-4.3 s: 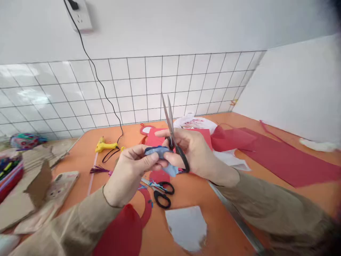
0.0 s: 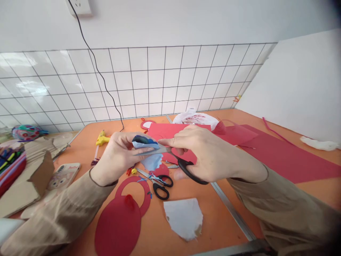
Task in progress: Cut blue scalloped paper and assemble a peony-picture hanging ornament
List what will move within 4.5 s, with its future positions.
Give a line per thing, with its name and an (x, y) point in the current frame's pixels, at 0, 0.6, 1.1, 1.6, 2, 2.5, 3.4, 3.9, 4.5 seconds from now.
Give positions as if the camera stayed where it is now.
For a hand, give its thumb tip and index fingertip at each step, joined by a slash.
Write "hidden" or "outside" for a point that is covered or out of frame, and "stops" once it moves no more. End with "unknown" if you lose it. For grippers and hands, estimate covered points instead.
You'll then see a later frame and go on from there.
large black-handled scissors: (169, 151) (169, 147) (169, 148) (170, 150) (169, 149) (170, 150) (169, 148) (168, 148) (173, 145)
left hand: (163, 154)/(158, 149) (156, 149)/(154, 145) (157, 149)/(151, 146) (156, 148)/(150, 147) (158, 150)/(151, 149) (158, 151)/(149, 149) (159, 151)/(152, 147) (155, 149)/(150, 148) (155, 144)/(152, 145)
right hand: (170, 170)/(163, 153) (169, 166)/(168, 156) (171, 166)/(166, 154) (176, 166)/(173, 160) (172, 168)/(183, 162) (171, 168)/(188, 161) (173, 164)/(191, 159) (174, 160)/(186, 160) (171, 169)/(186, 158)

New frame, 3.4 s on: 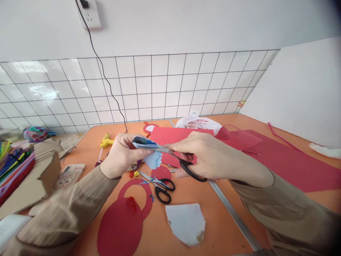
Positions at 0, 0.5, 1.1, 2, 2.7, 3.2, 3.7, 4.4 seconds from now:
left hand: (162, 154)/(155, 149) (158, 151)/(153, 150) (158, 147)/(155, 147) (160, 153)/(154, 150) (161, 152)/(157, 151) (159, 150)/(154, 148) (160, 148)/(155, 149) (159, 153)/(155, 149)

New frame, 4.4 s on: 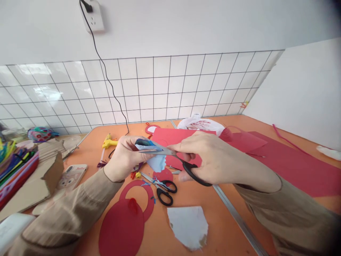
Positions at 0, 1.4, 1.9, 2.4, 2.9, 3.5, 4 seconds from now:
light blue scalloped paper: (156, 158) (155, 156) (163, 160) (164, 161) (164, 163) (162, 164) (157, 160)
large black-handled scissors: (174, 153) (173, 151) (173, 138) (175, 137) (174, 138) (172, 139) (175, 150)
left hand: (161, 154)/(157, 151) (161, 149)/(158, 149) (166, 156)/(164, 156) (166, 155)/(163, 152) (165, 152)/(162, 157) (165, 152)/(161, 157) (161, 149)/(159, 151)
right hand: (178, 170)/(189, 165) (177, 167)/(187, 166) (160, 159)/(156, 142) (164, 159)/(158, 141) (163, 158)/(155, 138) (160, 161)/(155, 142) (176, 171)/(173, 158)

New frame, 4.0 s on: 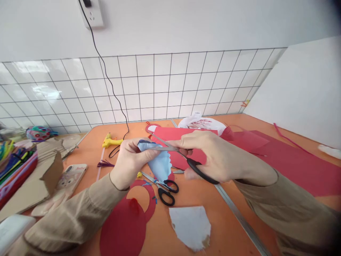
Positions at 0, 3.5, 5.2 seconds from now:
light blue scalloped paper: (159, 161) (159, 169) (158, 165)
right hand: (179, 171)/(175, 158) (181, 164)/(190, 167) (172, 174)/(177, 168)

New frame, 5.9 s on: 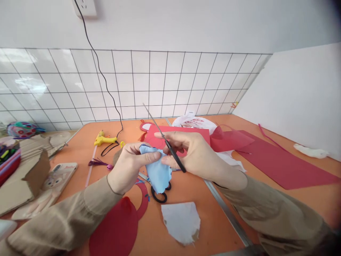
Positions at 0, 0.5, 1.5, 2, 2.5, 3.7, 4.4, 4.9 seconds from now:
light blue scalloped paper: (157, 168) (151, 158) (150, 155) (150, 155) (150, 156) (158, 159) (152, 160) (153, 163)
large black-handled scissors: (165, 139) (168, 146) (167, 147) (168, 147) (168, 147) (170, 136) (174, 148) (172, 153)
left hand: (164, 152)/(158, 160) (156, 143)/(152, 150) (153, 143)/(153, 142) (154, 143)/(154, 143) (154, 145)/(155, 145) (160, 147)/(160, 145) (160, 150)/(162, 151) (161, 155)/(164, 156)
right hand: (159, 160)/(156, 151) (163, 167)/(171, 159) (167, 161)/(176, 162) (168, 159)/(176, 162) (169, 158)/(175, 161) (156, 158)/(155, 140) (176, 167)/(166, 150) (173, 170)/(175, 162)

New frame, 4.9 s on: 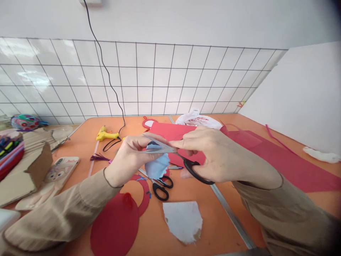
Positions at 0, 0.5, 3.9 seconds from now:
left hand: (166, 153)/(169, 154) (167, 153)/(170, 154) (162, 146)/(164, 147)
right hand: (177, 168)/(179, 161) (181, 163)/(186, 161) unknown

